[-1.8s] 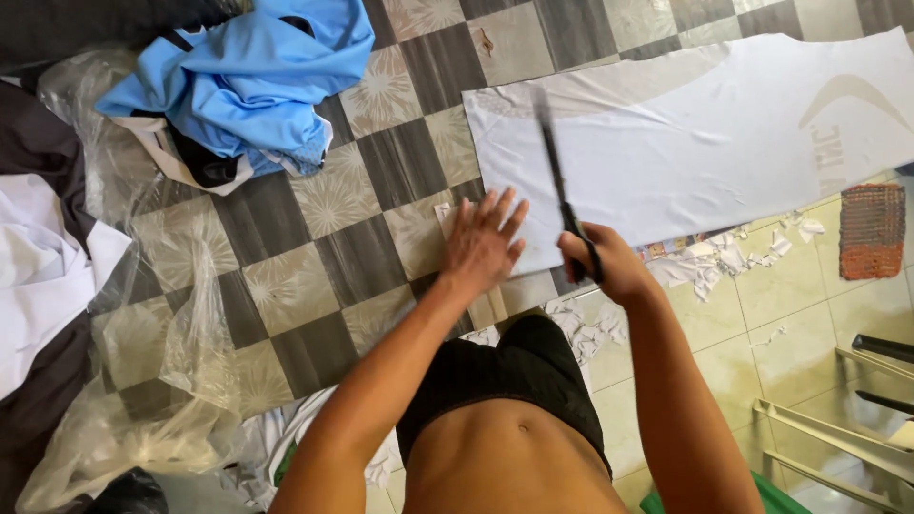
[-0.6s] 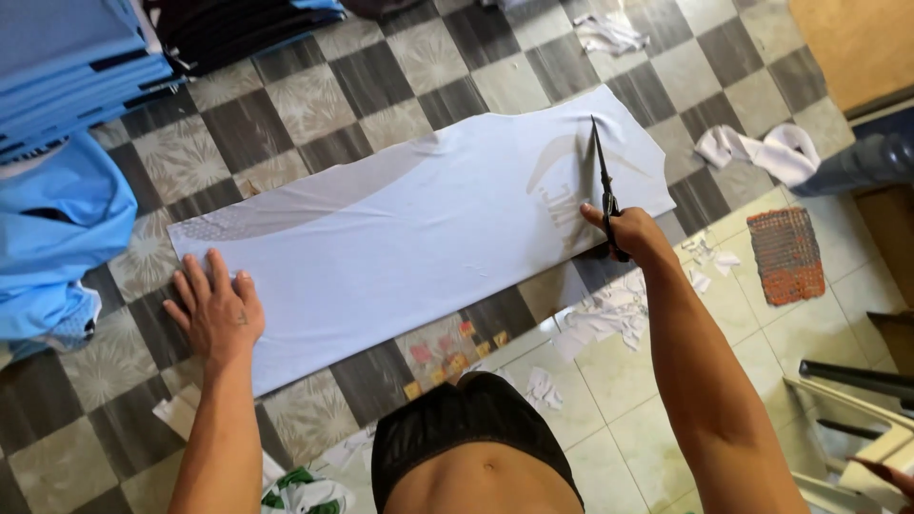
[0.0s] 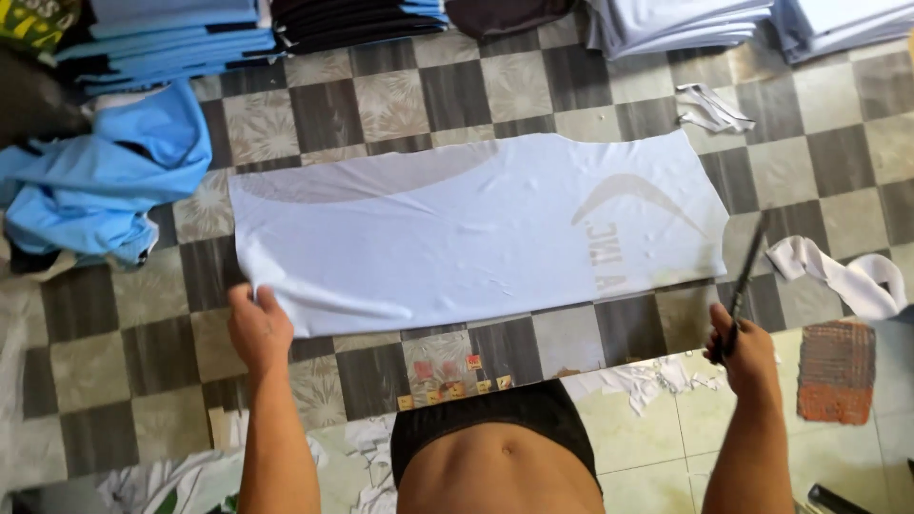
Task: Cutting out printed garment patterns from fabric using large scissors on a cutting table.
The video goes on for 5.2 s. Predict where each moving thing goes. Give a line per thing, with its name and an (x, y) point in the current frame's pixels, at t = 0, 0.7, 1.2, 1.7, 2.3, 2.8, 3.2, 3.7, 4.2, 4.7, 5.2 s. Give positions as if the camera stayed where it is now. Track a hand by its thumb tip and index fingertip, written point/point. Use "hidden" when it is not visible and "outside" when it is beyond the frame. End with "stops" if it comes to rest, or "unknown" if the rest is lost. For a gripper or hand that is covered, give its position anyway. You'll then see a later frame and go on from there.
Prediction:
large black tailor scissors: (740, 297) (758, 314) (771, 280) (765, 268) (762, 239) (770, 250) stops
trimmed pale jersey panel: (478, 231) (553, 227) (560, 228) (554, 232) (552, 226) (513, 254) (504, 253) (464, 267) (506, 265) (509, 264) (546, 280)
left hand: (262, 289)/(257, 292) (547, 258)/(552, 241) (496, 252)/(491, 235) (551, 165)/(544, 149) (424, 327)/(417, 331) (369, 348)/(369, 351) (348, 351)/(348, 352) (397, 384)/(390, 380) (556, 364)/(554, 371) (472, 335)/(456, 323) (510, 341)/(507, 335)
right hand: (712, 304)/(718, 329) (731, 326)/(740, 351) (734, 305)/(755, 336) (729, 304)/(749, 333) (732, 287)/(751, 296) (553, 233)/(568, 228) (355, 189)/(359, 185) (433, 179)/(433, 185) (582, 202)/(577, 203) (579, 284)/(593, 279) (619, 308)/(609, 299)

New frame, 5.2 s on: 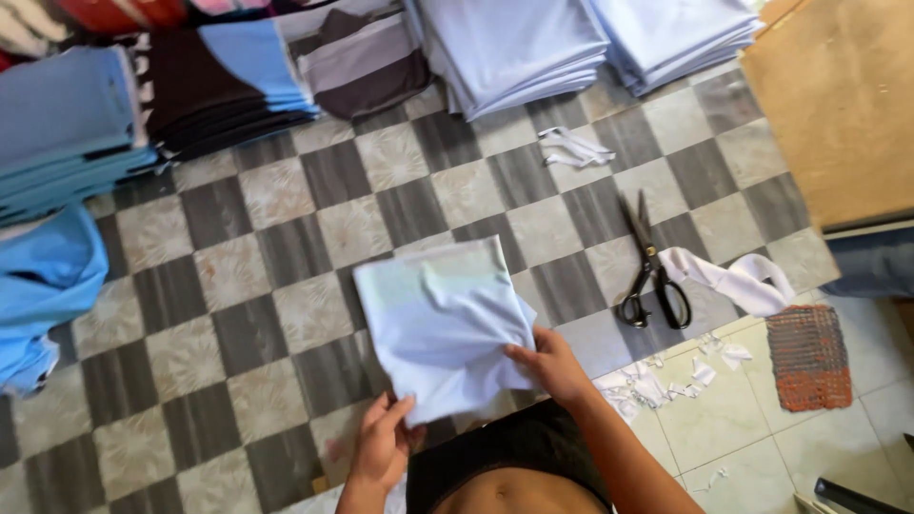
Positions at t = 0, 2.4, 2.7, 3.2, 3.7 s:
trimmed pale jersey panel: (446, 328) (669, 25) hidden hidden hidden
blue SAMODA INC. jersey panel with white margins: (46, 286) (46, 286) (46, 286) (46, 286) outside
left hand: (414, 396)/(413, 390) outside (364, 480)/(365, 470) (67, 379)/(93, 382) outside
right hand: (507, 347)/(503, 338) (574, 367)/(567, 369) (469, 353)/(485, 360) (357, 395)/(358, 383) (241, 394)/(254, 374)

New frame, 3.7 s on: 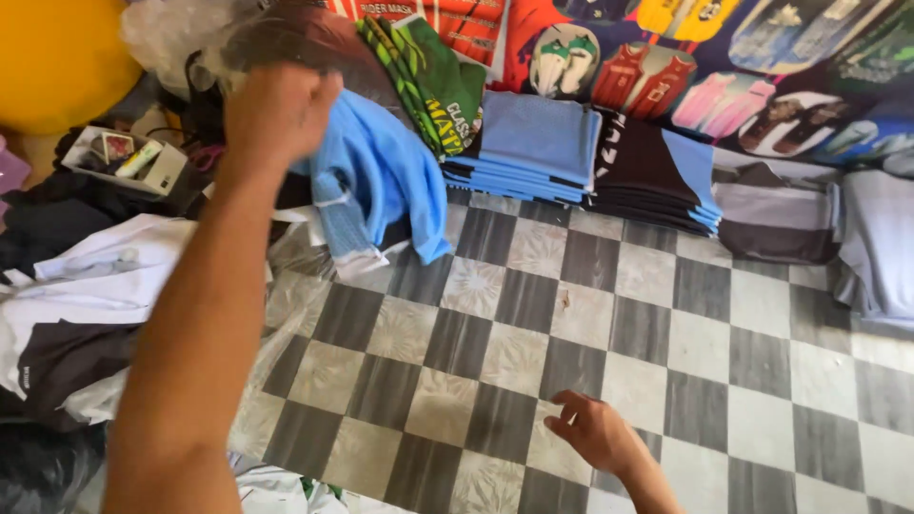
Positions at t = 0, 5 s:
blue SAMODA INC. jersey panel with white margins: (371, 171) (671, 385)
left hand: (337, 74)/(302, 115) (373, 276)/(375, 245)

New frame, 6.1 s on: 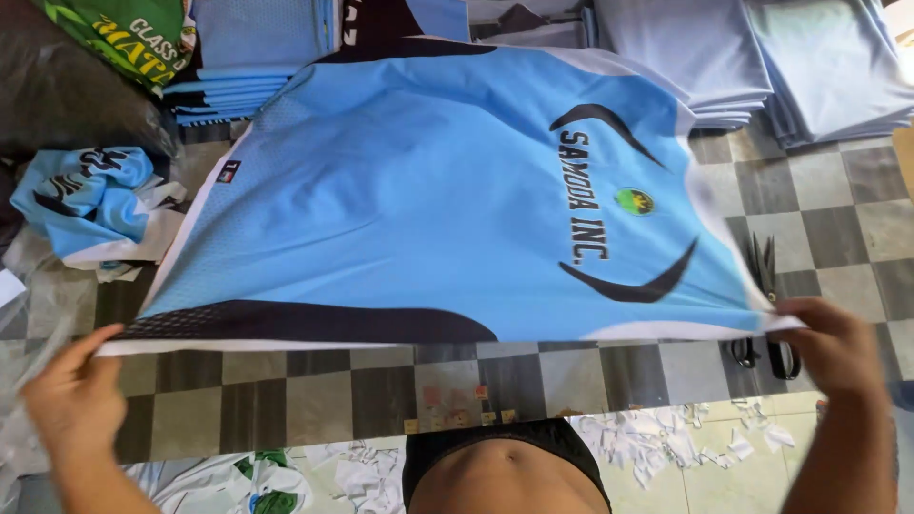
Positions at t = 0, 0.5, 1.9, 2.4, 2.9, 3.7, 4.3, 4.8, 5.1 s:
blue SAMODA INC. jersey panel with white margins: (457, 200) (463, 243) (452, 297) (460, 310) (466, 319) (470, 313) (462, 302) stops
left hand: (111, 354)/(112, 327) (201, 373)/(203, 359) (81, 417)/(83, 401) unknown
right hand: (782, 334)/(777, 311) (719, 374)/(719, 363) (707, 452)/(688, 441) unknown

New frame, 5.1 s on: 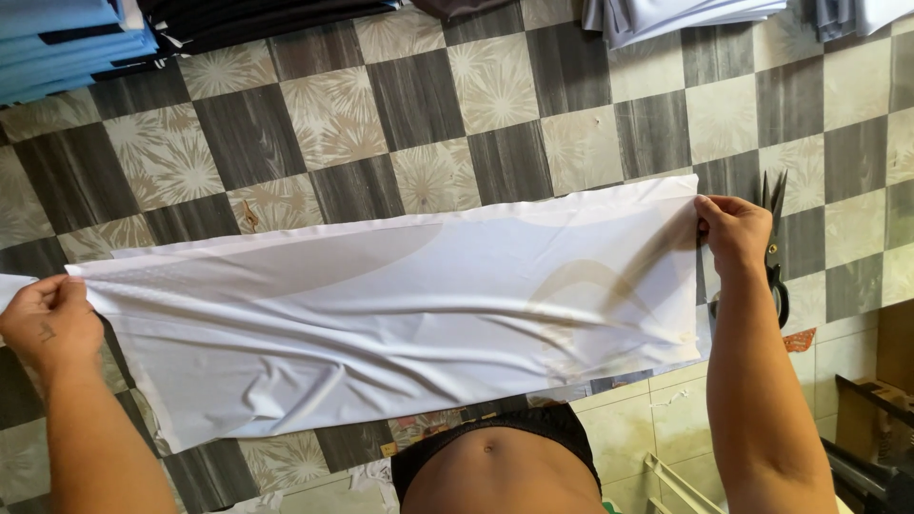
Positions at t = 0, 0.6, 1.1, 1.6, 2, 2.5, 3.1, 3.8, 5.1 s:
blue SAMODA INC. jersey panel with white margins: (414, 311) (410, 268) (384, 273) (423, 274) (427, 290) (426, 319) (409, 316) (433, 307) (445, 300)
left hand: (71, 276)/(72, 274) (164, 258)/(108, 236) (170, 411)/(147, 417) (156, 422)/(156, 417) (173, 439)/(169, 440) (104, 301)/(100, 287) (82, 278)/(82, 271) (100, 246)/(85, 238) (87, 246)/(79, 236)
right hand: (696, 196)/(697, 199) (656, 180)/(673, 155) (672, 318)/(677, 305) (673, 312)/(677, 298) (676, 328)/(683, 310) (691, 210)/(688, 201) (690, 176)/(693, 171) (700, 177)/(707, 169) (708, 172)/(704, 172)

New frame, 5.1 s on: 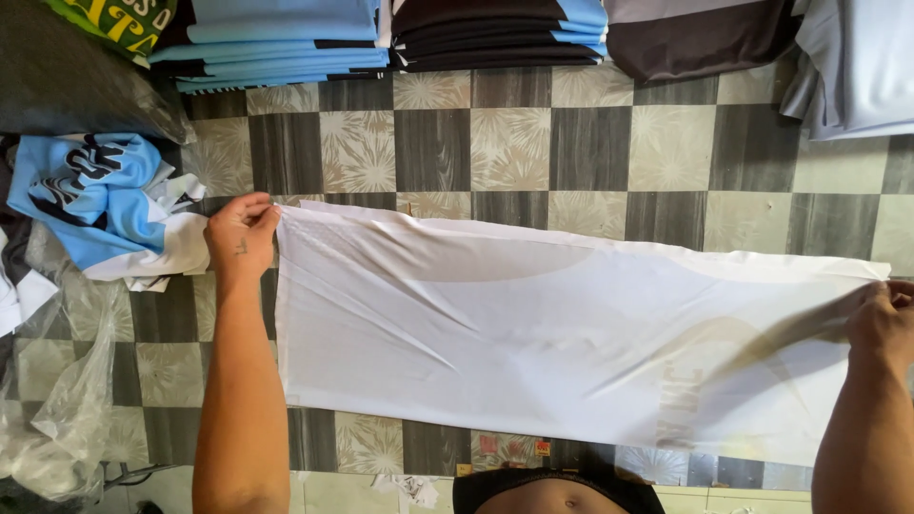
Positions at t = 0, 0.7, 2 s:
blue SAMODA INC. jersey panel with white margins: (564, 340) (551, 327) (528, 299)
left hand: (277, 209)/(272, 199) (347, 229)/(339, 210) (358, 375)/(336, 378)
right hand: (884, 282)/(877, 281) (825, 287)/(832, 273) outside

